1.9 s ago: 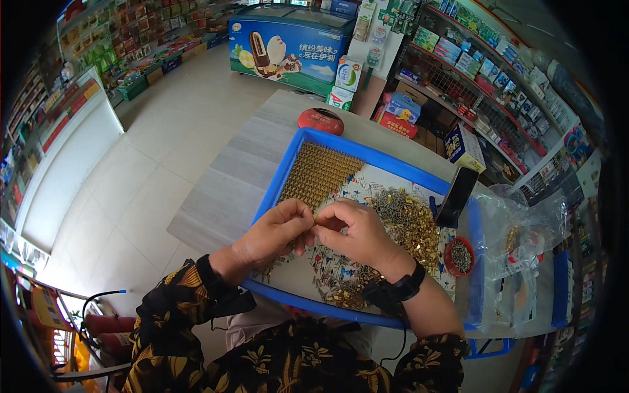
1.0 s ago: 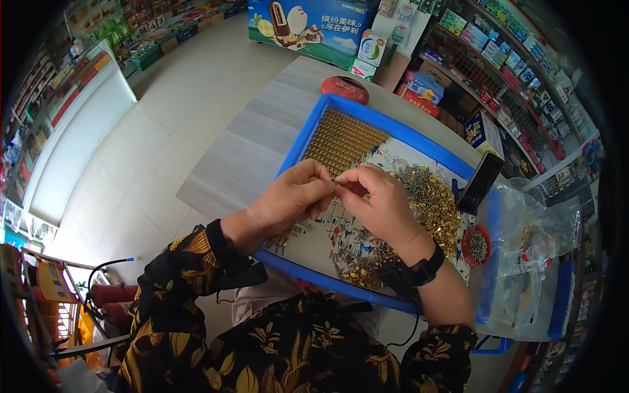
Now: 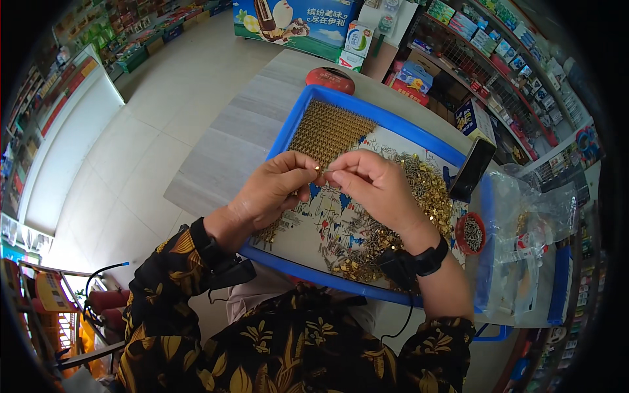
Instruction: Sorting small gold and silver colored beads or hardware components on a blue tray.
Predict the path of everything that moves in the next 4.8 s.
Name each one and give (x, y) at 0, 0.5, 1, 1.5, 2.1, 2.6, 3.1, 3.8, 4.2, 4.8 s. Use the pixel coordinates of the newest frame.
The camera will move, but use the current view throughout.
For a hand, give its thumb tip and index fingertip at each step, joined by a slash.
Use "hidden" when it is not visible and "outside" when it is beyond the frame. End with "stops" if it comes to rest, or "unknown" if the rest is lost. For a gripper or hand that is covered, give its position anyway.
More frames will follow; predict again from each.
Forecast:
small pin with gold cap: (321, 171) (325, 174) (324, 176) (342, 164) (337, 162) hidden hidden hidden hidden hidden
small pin with gold cap: hidden hidden hidden hidden hidden hidden hidden (322, 170) (322, 176) (344, 155)
right hand: (339, 177)/(335, 170) (333, 176)/(335, 169) (332, 182)/(330, 171) (348, 170)/(350, 161) (343, 161)/(349, 157) (375, 176)/(382, 172) (377, 185)/(383, 182) (330, 172)/(328, 167) (330, 177)/(330, 166) (350, 161)/(353, 155)

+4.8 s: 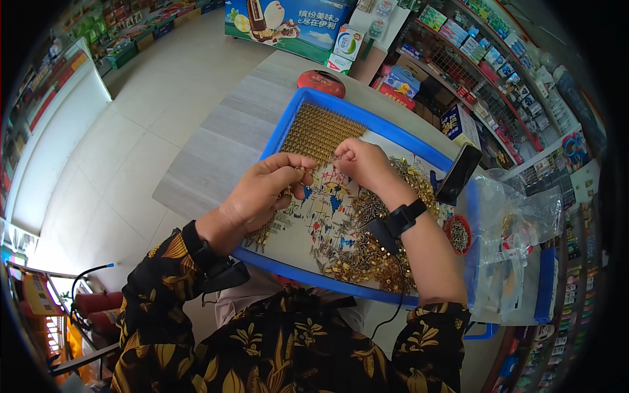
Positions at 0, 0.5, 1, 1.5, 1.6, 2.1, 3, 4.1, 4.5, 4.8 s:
small pin with gold cap: hidden hidden hidden hidden hidden hidden hidden (312, 168) (315, 166) (348, 152)
right hand: (340, 164)/(342, 158) (337, 160)/(342, 157) (338, 160)/(343, 155) (337, 160)/(343, 158) (337, 160)/(343, 158) (348, 163)/(354, 161) (365, 184)/(368, 181) (318, 172)/(317, 164) (327, 165)/(325, 155) (353, 156)/(355, 149)

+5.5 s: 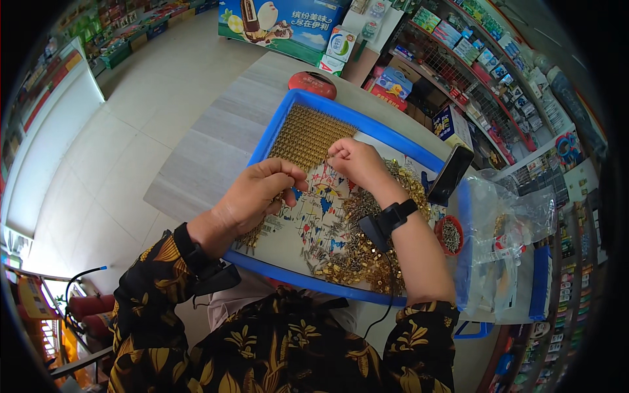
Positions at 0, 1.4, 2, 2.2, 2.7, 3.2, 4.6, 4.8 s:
small pin with gold cap: hidden hidden hidden hidden (305, 178) (305, 177) (335, 153) hidden
right hand: (334, 162)/(337, 156) (365, 173)/(371, 172) (366, 171)/(369, 170) (361, 170)/(366, 172) (316, 181)/(312, 177) (314, 181)/(312, 175) (339, 153)/(344, 149) (359, 147)/(363, 145)

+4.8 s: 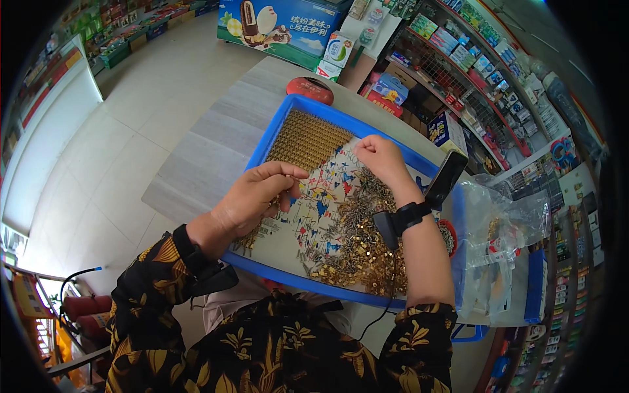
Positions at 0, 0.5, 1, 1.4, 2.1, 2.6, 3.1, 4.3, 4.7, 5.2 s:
small pin with gold cap: hidden hidden hidden hidden (311, 174) (306, 179) (301, 179) (337, 157) hidden hidden
left hand: (291, 182)/(300, 175) (293, 183)/(301, 179) (296, 184)/(301, 179) (306, 185)/(309, 178) (309, 178)/(307, 177) (303, 183)/(305, 181) (296, 177)/(299, 174) (298, 184)/(306, 179) (316, 186)/(327, 185) (302, 170)/(315, 172)
right hand: (353, 152)/(358, 150) (358, 171)/(369, 172) (364, 173)/(366, 172) (366, 167)/(367, 168) (315, 175)/(315, 171) (318, 179)/(316, 177) (312, 183)/(308, 173) (340, 155)/(345, 153) (361, 158)/(362, 158) (382, 163)/(385, 161)

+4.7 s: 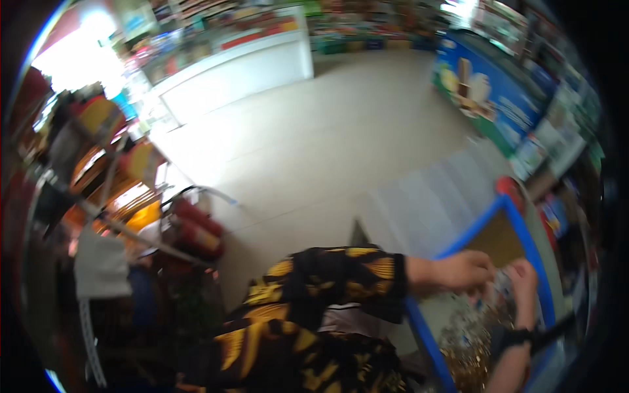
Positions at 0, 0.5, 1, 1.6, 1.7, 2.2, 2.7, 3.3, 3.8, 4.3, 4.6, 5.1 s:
blue phone stand: (530, 326) (530, 326) (530, 326) (530, 326) (530, 326) (530, 326) (530, 326) (533, 335) (541, 346) (549, 346) stops
left hand: (487, 276)/(490, 279) (483, 256)/(488, 263) (480, 267)/(481, 275) (478, 256)/(480, 264) (478, 258)/(480, 265) (473, 259)/(477, 263) (471, 253)/(474, 259) (472, 254)/(472, 262) unknown
right hand: (511, 268)/(512, 268) (520, 280)/(523, 280) (513, 285)/(517, 280) (504, 284)/(506, 286) (505, 286)/(508, 286) (549, 311)/(547, 308) (558, 330)/(554, 326) (556, 327)/(549, 322) (549, 335)/(549, 332) (532, 345)/(533, 337) (530, 345)/(531, 334) (537, 341)/(553, 324)

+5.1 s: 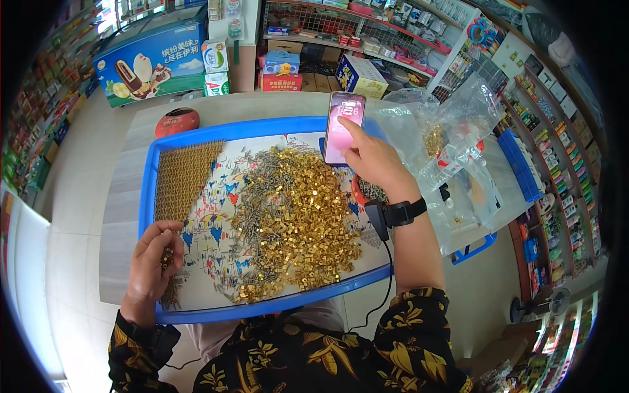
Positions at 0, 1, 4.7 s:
right hand: (349, 151)/(344, 124) (253, 206)/(245, 195) (346, 162)/(357, 139)

